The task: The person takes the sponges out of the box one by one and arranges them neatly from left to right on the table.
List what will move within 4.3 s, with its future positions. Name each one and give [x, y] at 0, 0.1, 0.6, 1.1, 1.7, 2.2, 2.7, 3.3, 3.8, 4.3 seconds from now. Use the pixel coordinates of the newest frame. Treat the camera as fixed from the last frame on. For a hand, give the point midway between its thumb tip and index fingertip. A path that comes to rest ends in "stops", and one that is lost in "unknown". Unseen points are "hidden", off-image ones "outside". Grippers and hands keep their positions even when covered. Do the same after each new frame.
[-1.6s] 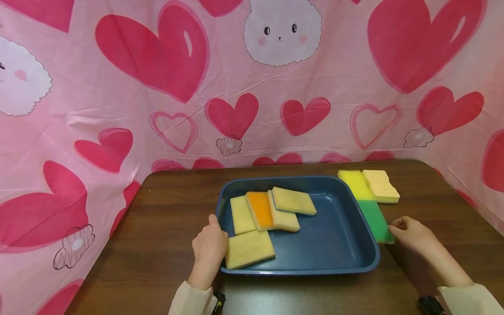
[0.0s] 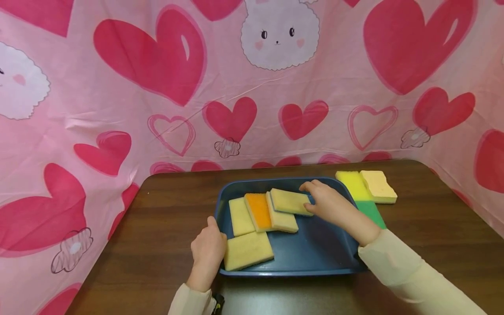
blue and yellow sponge: [291, 202] [291, 202] [288, 202] [288, 201] [287, 202] [287, 201] [290, 194] [296, 184] [311, 175] [327, 172]
right hand: [303, 200] [301, 199] [296, 208] [296, 214] [296, 212] [297, 210] [299, 202] [307, 190] [323, 178] [341, 172]

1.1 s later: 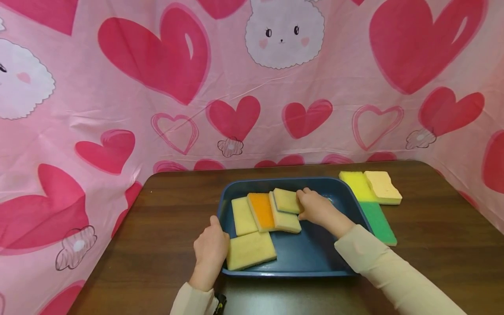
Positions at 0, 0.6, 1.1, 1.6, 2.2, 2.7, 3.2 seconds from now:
blue and yellow sponge: [291, 201] [290, 202] [291, 201] [293, 194] [300, 184] [315, 175] [331, 173]
right hand: [299, 214] [299, 212] [300, 210] [302, 202] [311, 190] [327, 179] [346, 173]

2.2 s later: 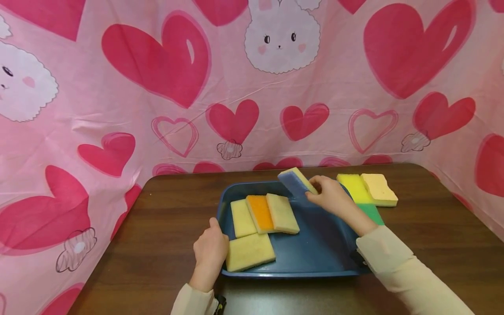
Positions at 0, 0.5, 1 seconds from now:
blue and yellow sponge: [298, 186] [313, 177] [328, 174]
right hand: [308, 191] [324, 180] [342, 174]

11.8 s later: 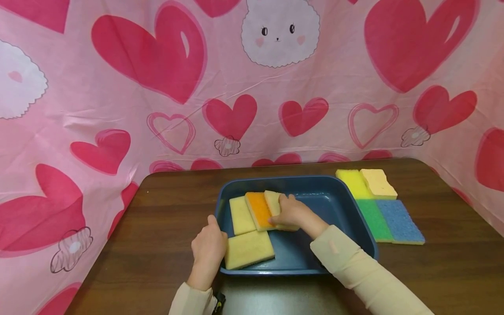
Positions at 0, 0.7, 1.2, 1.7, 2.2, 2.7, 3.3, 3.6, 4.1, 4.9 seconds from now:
orange and yellow sponge: [277, 209] [279, 207] [280, 207] [282, 207] [287, 206] [289, 205] [291, 204] [293, 202] [296, 196] [308, 188]
right hand: [274, 213] [279, 214] [282, 213] [282, 213] [288, 210] [294, 210] [297, 208] [300, 205] [303, 200] [318, 190]

